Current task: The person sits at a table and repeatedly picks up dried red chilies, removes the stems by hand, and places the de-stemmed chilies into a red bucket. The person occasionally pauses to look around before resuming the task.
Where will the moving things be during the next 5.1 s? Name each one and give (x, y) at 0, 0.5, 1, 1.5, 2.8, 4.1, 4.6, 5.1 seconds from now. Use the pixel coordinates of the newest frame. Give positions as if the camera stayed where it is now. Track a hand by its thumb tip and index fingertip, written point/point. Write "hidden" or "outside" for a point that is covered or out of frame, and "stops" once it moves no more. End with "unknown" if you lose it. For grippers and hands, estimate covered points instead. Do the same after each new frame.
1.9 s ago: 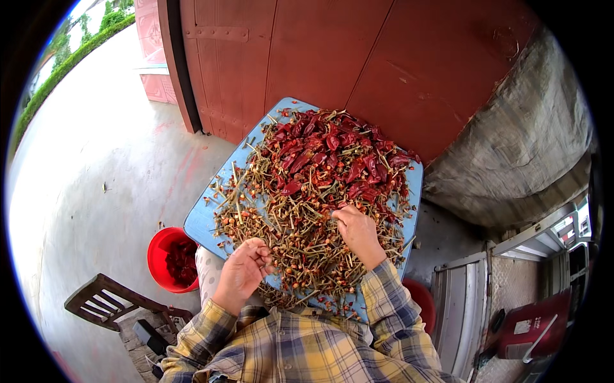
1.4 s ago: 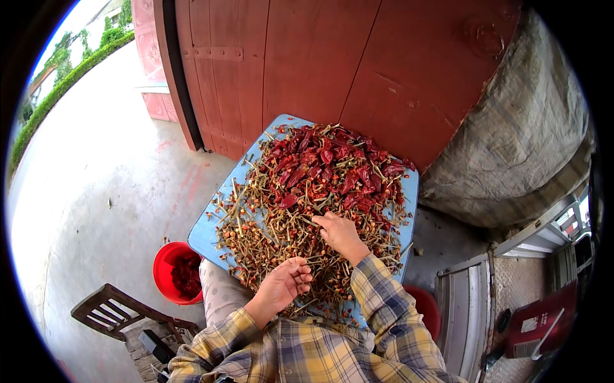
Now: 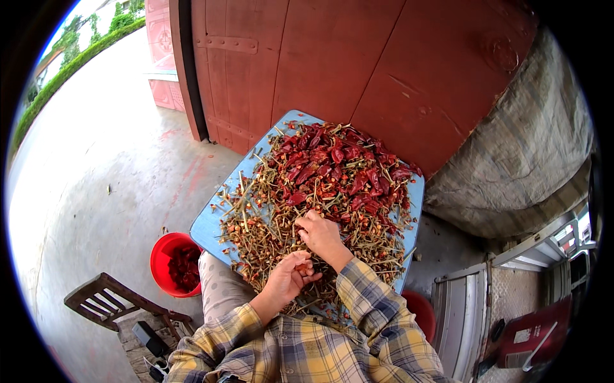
left hand: (300, 257)/(307, 255) (298, 244)/(306, 252) (300, 241)/(304, 250) (304, 244)/(307, 252) (302, 256)/(307, 255) (306, 254)/(313, 264) (308, 248)/(312, 263) (313, 253)/(314, 270)
right hand: (301, 233)/(298, 223) (319, 234)/(317, 226) (310, 254)/(311, 244) (309, 237)/(304, 241) (310, 246)/(307, 249) (316, 243)/(315, 247) (324, 244)/(326, 245) (347, 246)/(354, 222)

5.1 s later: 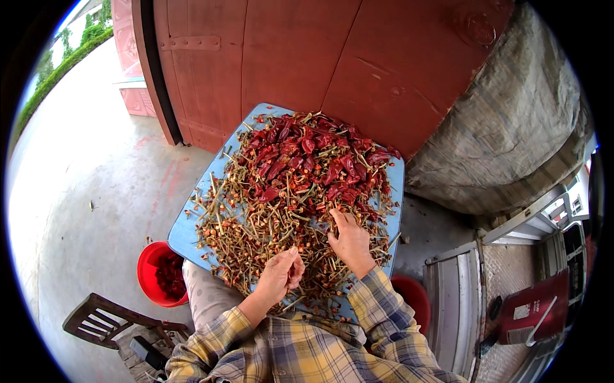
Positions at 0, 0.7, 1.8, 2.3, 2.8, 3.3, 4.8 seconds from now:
left hand: (292, 249)/(295, 266) (299, 260)/(299, 266) (292, 254)/(301, 259) (292, 256)/(296, 261) (292, 257)/(295, 261) (289, 255)/(297, 260) (297, 264)/(301, 264)
right hand: (328, 237)/(332, 212) (317, 242)/(311, 233) (302, 253)/(299, 251) (310, 243)/(309, 236) (309, 240)/(313, 237) (306, 246)/(307, 243) (310, 248)/(306, 241)

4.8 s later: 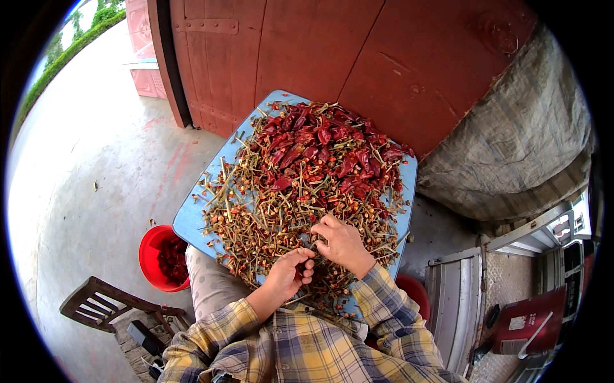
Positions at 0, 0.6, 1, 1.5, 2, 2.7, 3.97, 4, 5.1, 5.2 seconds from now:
left hand: (305, 256)/(309, 256) (306, 257)/(309, 257) (305, 257)/(309, 257) (303, 249)/(311, 256) (303, 253)/(308, 258) (303, 258)/(311, 263) (300, 246)/(305, 252) (300, 246)/(306, 251) (336, 243)/(345, 260) (342, 250)/(346, 268)
right hand: (319, 241)/(316, 234) (316, 242)/(312, 234) (311, 243)/(312, 234) (312, 244)/(315, 241) (304, 234)/(308, 230) (318, 231)/(321, 234) (307, 200)/(303, 187) (302, 196)/(298, 183) (327, 295)/(300, 281) (338, 297)/(307, 281)

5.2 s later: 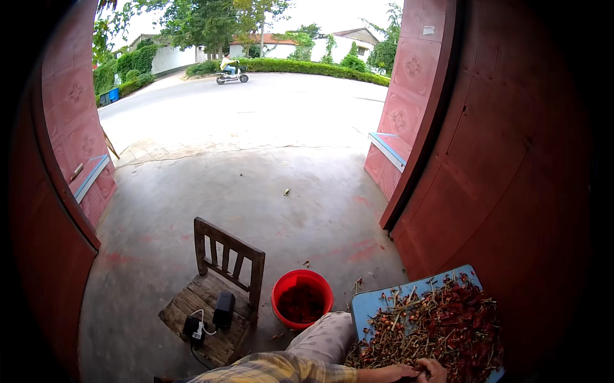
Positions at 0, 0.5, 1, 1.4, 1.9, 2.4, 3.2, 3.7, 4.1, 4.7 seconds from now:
left hand: outside outside/(403, 381) outside outside outside outside (400, 382)/(404, 382) (402, 381)/(405, 381) stops
right hand: outside (428, 373)/(432, 360) (413, 370)/(417, 360) (424, 372)/(426, 365) (431, 362)/(433, 360) (426, 359)/(427, 357) (423, 362)/(426, 359) (434, 363)/(435, 360) (439, 370)/(440, 367) (426, 371)/(427, 370)

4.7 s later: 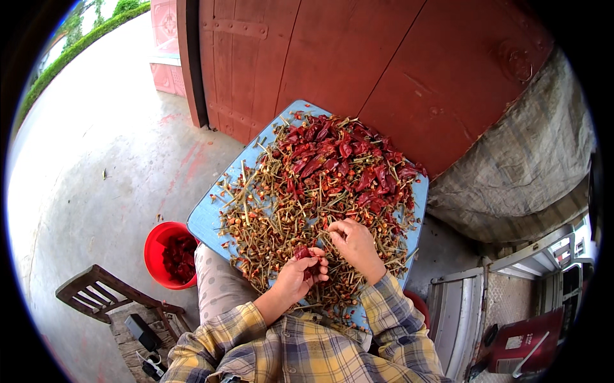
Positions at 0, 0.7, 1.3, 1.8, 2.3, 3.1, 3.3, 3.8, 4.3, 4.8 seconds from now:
right hand: (332, 236)/(332, 233) (321, 230)/(318, 224) (320, 231)/(318, 224) (321, 235)/(318, 227) (323, 231)/(324, 223) (330, 232)/(326, 225) (319, 232)/(313, 223) (323, 238)/(325, 233) (338, 223)/(338, 218) (332, 221)/(330, 213)

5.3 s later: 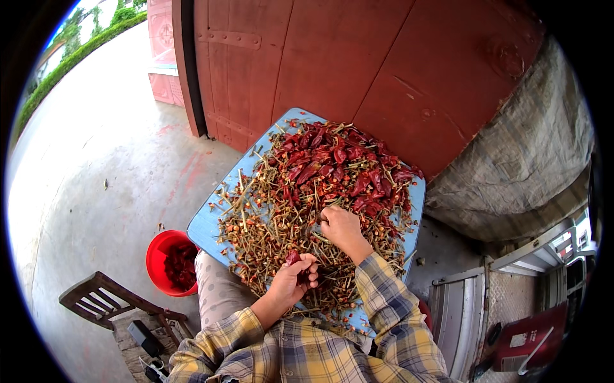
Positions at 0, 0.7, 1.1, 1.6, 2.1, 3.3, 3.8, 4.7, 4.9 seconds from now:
clump of wrinkled red chilies: (370, 207) (370, 207) (370, 207) (370, 207) (370, 207) (369, 200) (307, 245) (302, 250) (306, 250)
left hand: (307, 260)/(311, 261) (303, 253)/(304, 258) (302, 256)/(303, 259) (302, 255)/(303, 259) (297, 250)/(306, 255) (306, 253)/(311, 261) (298, 250)/(309, 250) (304, 255)/(311, 261) (308, 258)/(312, 263)
right hand: (322, 225)/(326, 221) (309, 251)/(311, 252) (333, 223)/(328, 217) (333, 228)/(332, 226) (311, 262)/(317, 259) (364, 205)/(365, 196) (317, 257)/(316, 240) (353, 231)/(364, 212) (344, 227)/(352, 211)

